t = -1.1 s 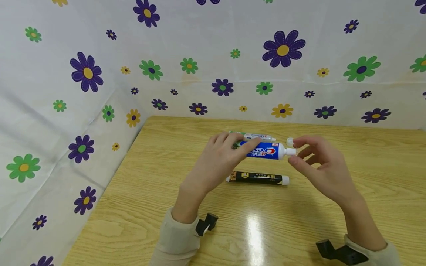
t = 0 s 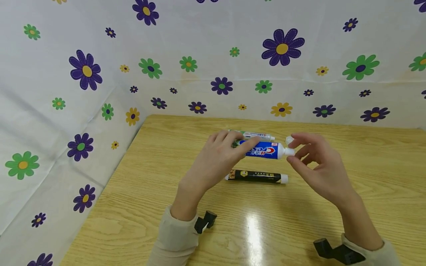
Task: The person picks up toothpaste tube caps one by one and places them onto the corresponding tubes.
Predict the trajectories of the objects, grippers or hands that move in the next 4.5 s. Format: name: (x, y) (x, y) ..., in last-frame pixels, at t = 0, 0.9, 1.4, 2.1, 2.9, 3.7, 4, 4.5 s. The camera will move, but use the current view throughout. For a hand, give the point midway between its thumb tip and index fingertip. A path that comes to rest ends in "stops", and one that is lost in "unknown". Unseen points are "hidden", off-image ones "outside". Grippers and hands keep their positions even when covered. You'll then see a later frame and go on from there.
blue Crest toothpaste tube: (255, 149) (254, 150) (255, 152) (256, 151) (256, 151) (258, 152) (260, 155) (263, 152)
right hand: (279, 147) (277, 156) (277, 155) (277, 155) (278, 154) (276, 155) (280, 159) (286, 158)

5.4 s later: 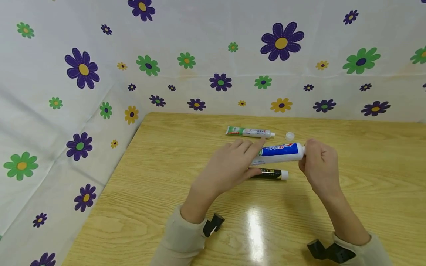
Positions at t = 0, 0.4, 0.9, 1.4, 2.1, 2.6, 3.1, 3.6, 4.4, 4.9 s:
blue Crest toothpaste tube: (270, 154) (268, 151) (271, 141) (263, 139) (252, 148) (252, 152) (252, 151) (254, 152) stops
small white cap of the blue tube: (305, 150) (304, 149) (315, 143) (300, 140) (281, 150) (281, 153) (282, 153) stops
left hand: (254, 154) (251, 148) (234, 138) (230, 136) (226, 142) (227, 144) (230, 146) (232, 148) (228, 142) (227, 128)
right hand: (296, 151) (295, 149) (302, 142) (289, 141) (271, 150) (272, 156) (270, 159) (273, 154) (283, 145) (287, 137)

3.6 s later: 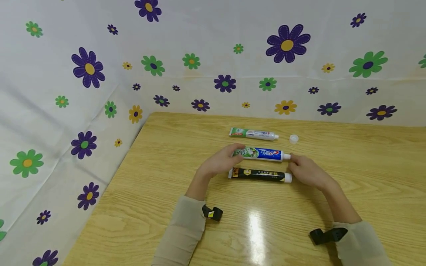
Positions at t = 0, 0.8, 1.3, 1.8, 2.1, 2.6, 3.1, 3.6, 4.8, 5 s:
blue Crest toothpaste tube: (258, 154) (263, 154) (269, 154) stops
green and white toothpaste tube: (253, 134) (253, 134) (253, 134) (256, 136) (256, 136) (251, 127) (241, 127) (239, 134) (258, 148) (259, 150)
wide white cap of the green and white tube: (294, 139) (294, 139) (294, 139) (294, 139) (294, 140) (300, 138) (305, 134) (310, 140) (303, 149) (301, 150)
left hand: (236, 149) (232, 143) (231, 129) (243, 132) (245, 134) (240, 128) (229, 128) (228, 135) (245, 148) (246, 150)
right hand: (276, 156) (287, 148) (291, 140) (283, 137) (281, 138) (285, 138) (288, 132) (290, 138) (286, 150) (284, 150)

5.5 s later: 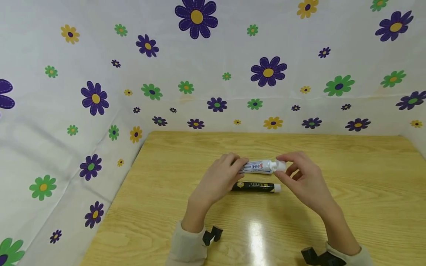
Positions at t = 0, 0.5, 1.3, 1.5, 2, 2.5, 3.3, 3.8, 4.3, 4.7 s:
right hand: (266, 165) (268, 167) (269, 168) (268, 170) (268, 168) (271, 165) (274, 157) (278, 161) (274, 168) (272, 175)

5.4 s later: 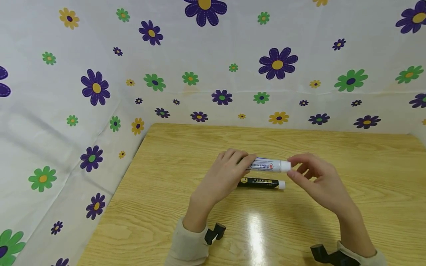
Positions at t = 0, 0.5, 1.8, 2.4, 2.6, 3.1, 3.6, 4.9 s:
green and white toothpaste tube: (254, 163) (254, 164) (256, 164) (255, 164) (256, 164) (256, 165) (256, 162) (253, 151)
wide white cap of the green and white tube: (286, 166) (287, 167) (289, 168) (289, 169) (289, 168) (290, 169) (293, 163) (291, 154)
left hand: (244, 162) (244, 163) (246, 163) (245, 162) (246, 162) (246, 163) (246, 162) (222, 144)
right hand: (277, 167) (278, 165) (275, 167) (275, 169) (274, 168) (275, 169) (278, 162) (284, 159)

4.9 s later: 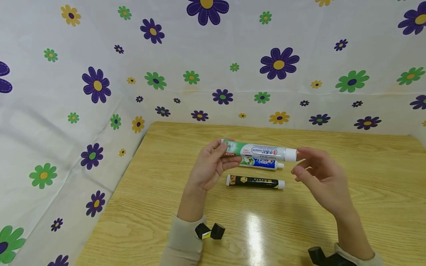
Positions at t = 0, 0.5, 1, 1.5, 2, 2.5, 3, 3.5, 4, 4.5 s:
green and white toothpaste tube: (254, 151) (255, 153) (256, 154) (262, 158) (273, 159) (264, 152) (259, 150) (257, 143) stops
wide white cap of the green and white tube: (291, 154) (293, 159) (296, 159) (302, 168) (314, 166) (302, 156) (296, 153) (286, 147) (280, 146) (280, 148)
left hand: (222, 143) (223, 144) (225, 144) (230, 146) (240, 147) (233, 143) (229, 142) (230, 139) (232, 141) (230, 144)
right hand: (284, 159) (282, 161) (283, 159) (287, 165) (300, 164) (289, 150) (285, 153) (275, 146) (271, 147) (271, 149)

